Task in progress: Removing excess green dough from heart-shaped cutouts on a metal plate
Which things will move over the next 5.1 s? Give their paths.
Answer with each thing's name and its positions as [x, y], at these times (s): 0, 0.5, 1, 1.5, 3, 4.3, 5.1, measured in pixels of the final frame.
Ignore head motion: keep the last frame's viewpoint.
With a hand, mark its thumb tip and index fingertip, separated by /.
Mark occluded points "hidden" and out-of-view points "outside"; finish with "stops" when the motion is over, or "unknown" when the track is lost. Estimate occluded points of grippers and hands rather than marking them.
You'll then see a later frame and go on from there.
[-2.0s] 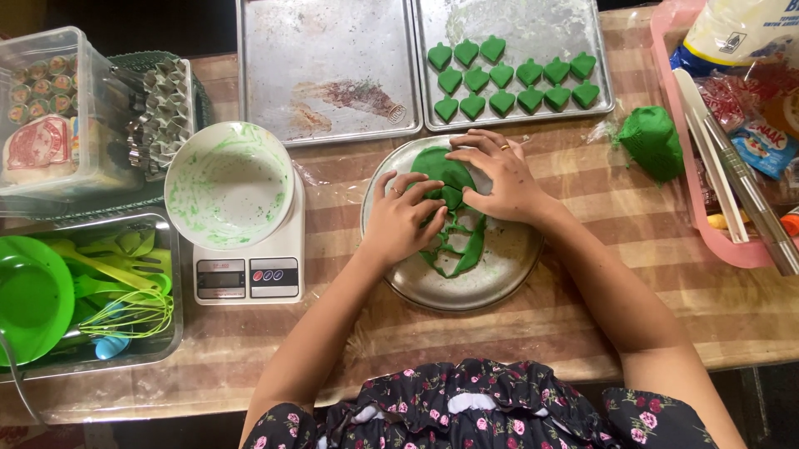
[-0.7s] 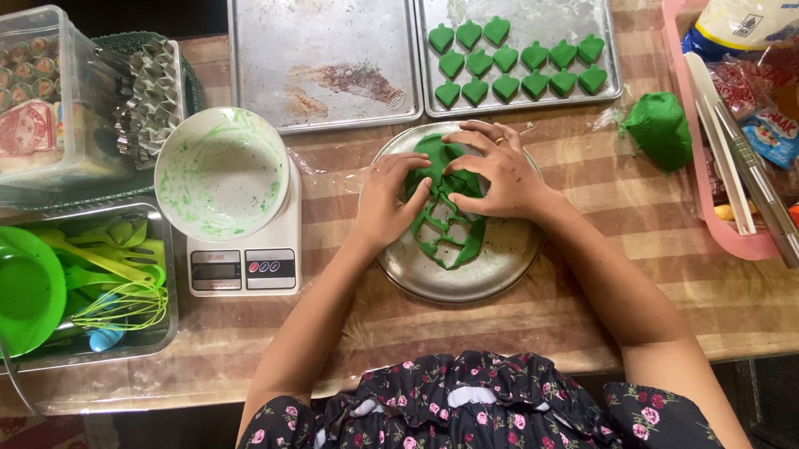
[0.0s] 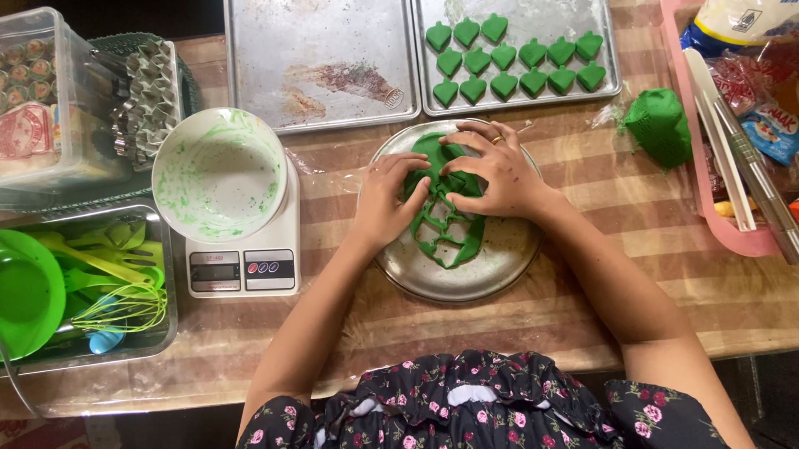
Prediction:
right hand: [446, 196]/[448, 173] [445, 197]/[451, 169] [445, 197]/[450, 172] [445, 198]/[439, 156] stops

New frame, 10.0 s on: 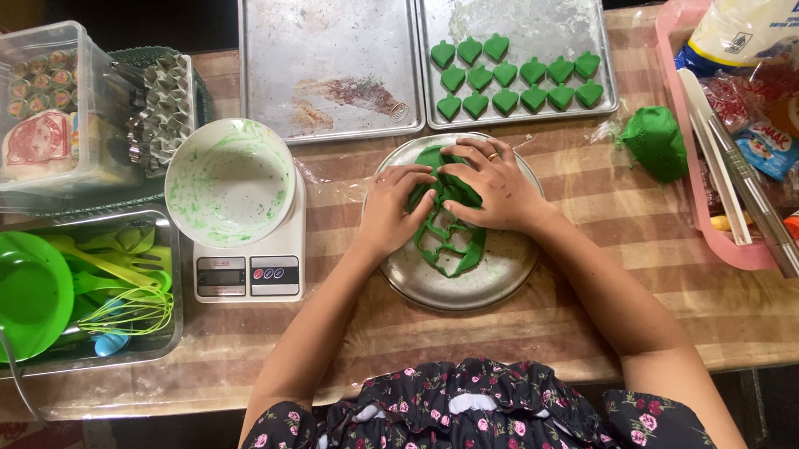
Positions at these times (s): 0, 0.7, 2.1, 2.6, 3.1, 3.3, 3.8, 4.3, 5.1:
right hand: [444, 204]/[444, 172] [444, 204]/[443, 171] [444, 204]/[444, 171] [444, 204]/[445, 172] [444, 204]/[443, 186] [443, 204]/[444, 192] [443, 203]/[444, 190] stops

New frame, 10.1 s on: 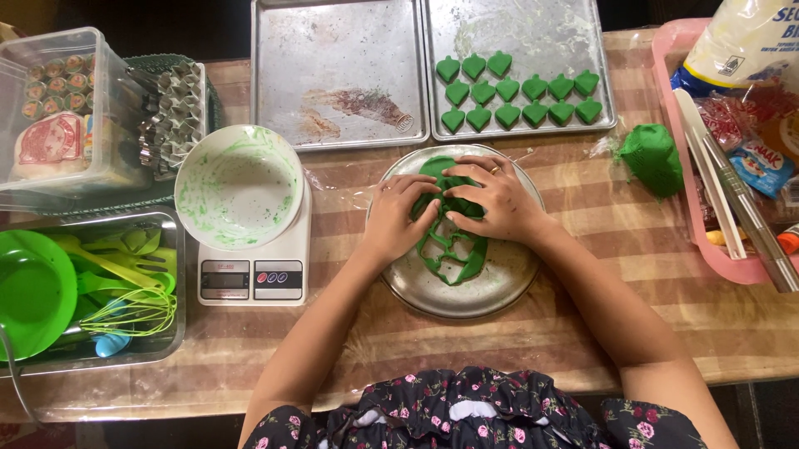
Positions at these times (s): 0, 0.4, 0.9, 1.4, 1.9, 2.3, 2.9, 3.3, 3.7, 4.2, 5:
left hand: [438, 202]/[440, 195] [438, 202]/[440, 195] [438, 201]/[440, 194] [438, 202]/[440, 194] [440, 204]/[441, 196] [443, 210]/[443, 199] [444, 211]/[441, 202] [448, 216]/[444, 211] stops
right hand: [447, 213]/[448, 196] [447, 213]/[448, 196] [445, 212]/[449, 197] [445, 213]/[448, 196] [447, 213]/[448, 179] [448, 216]/[451, 194] stops

